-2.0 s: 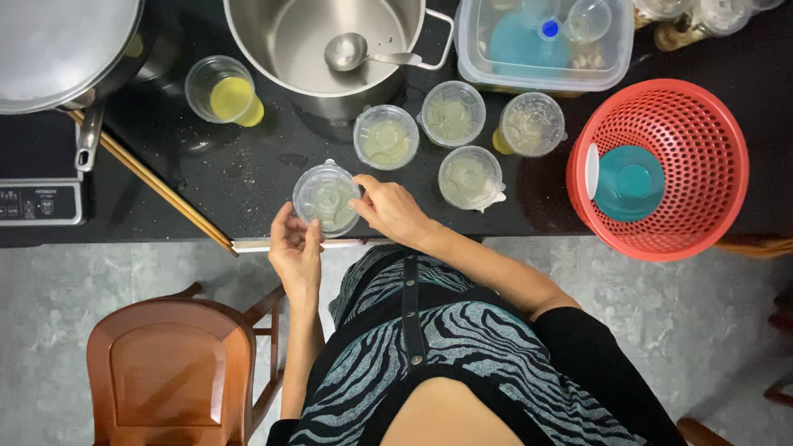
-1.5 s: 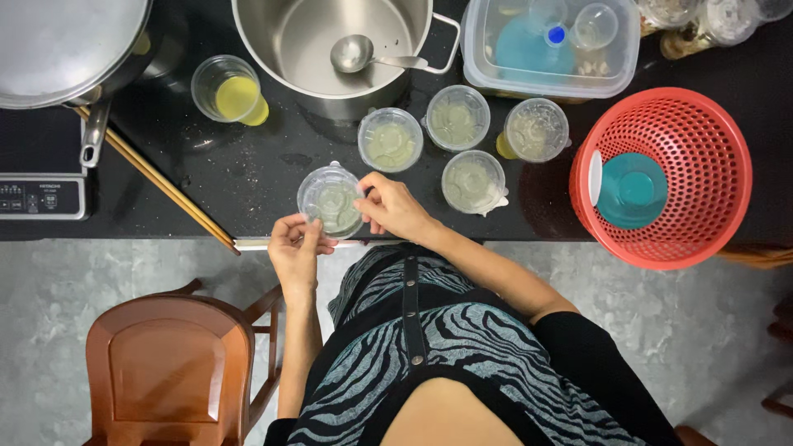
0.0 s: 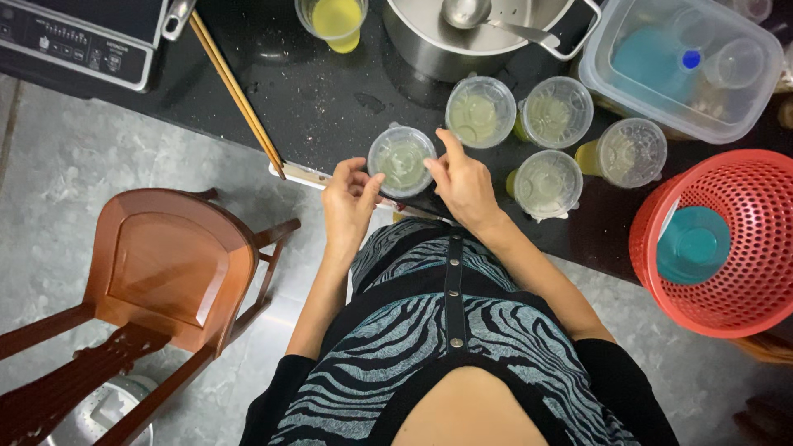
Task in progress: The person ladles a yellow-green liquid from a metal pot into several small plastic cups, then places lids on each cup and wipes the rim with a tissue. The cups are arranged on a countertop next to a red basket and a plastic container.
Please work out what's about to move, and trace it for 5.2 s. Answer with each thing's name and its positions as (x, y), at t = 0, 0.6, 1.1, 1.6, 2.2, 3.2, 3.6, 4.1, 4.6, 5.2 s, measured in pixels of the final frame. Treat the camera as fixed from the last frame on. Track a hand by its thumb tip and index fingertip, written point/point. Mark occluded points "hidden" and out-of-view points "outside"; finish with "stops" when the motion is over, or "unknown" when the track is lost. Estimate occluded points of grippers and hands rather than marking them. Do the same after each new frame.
lidded clear plastic cup of yellow-green liquid: (401, 161) (403, 155) (403, 152) (396, 151) (396, 151) (396, 151) (396, 151) (396, 151) (387, 154) (386, 155)
left hand: (383, 177)/(365, 161) (377, 169)/(375, 168) (383, 175)/(385, 176) (388, 173)/(383, 171) (385, 170)/(381, 166) (382, 168)/(379, 176) (380, 171)/(378, 176) (371, 167)/(368, 174) stops
right hand: (429, 162)/(438, 134) (428, 161)/(428, 147) (427, 158)/(430, 149) (426, 157)/(433, 151) (435, 170)/(429, 183) (425, 156)/(421, 168) (426, 154)/(422, 169) (420, 158)/(418, 171) (417, 153)/(420, 169) (415, 143)/(419, 164)

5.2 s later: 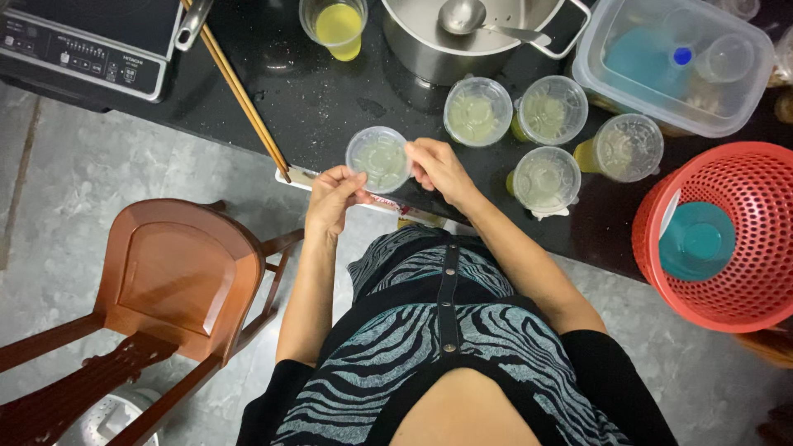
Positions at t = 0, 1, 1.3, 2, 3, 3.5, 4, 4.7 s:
lidded clear plastic cup of yellow-green liquid: (378, 160) (376, 153) (377, 156) (379, 151) (422, 146) stops
round white lid: (669, 213) (669, 213) (669, 213) (669, 213) (669, 213) (669, 213) (638, 231) (689, 268)
left hand: (361, 174)/(360, 180) (347, 129)/(353, 135) (354, 123)/(361, 131) (339, 120)/(350, 124) (288, 138)/(316, 119) (276, 139)/(286, 116) (250, 133)/(245, 112) (265, 144)/(252, 129)
right hand: (409, 148)/(414, 168) (390, 127)/(388, 132) (381, 125)/(385, 128) (384, 130)/(394, 124) (658, 253)/(655, 250) (623, 289)/(670, 239) (619, 279)/(608, 259) (678, 323)/(677, 310)

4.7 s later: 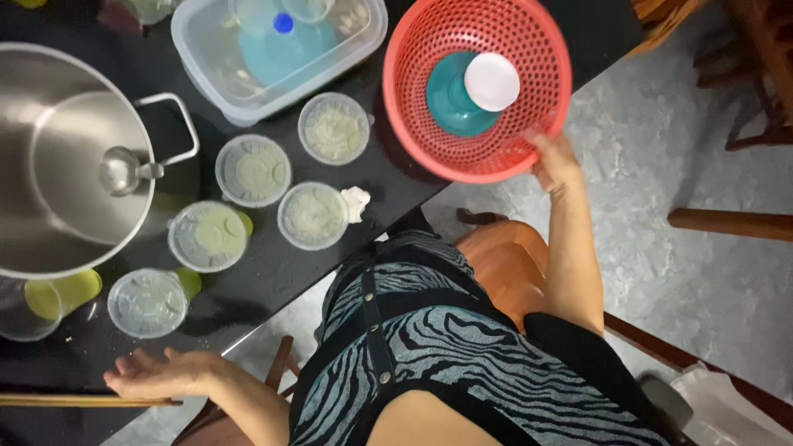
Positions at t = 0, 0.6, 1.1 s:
round white lid: (492, 82) (550, 41) (530, 21)
teal plastic bowl: (458, 95) (514, 25) outside
left hand: (113, 384)/(108, 373) (114, 397)/(107, 387) (144, 394)/(140, 385)
right hand: (527, 129)/(524, 115) (576, 34)/(555, 35) (477, 106)/(473, 98)

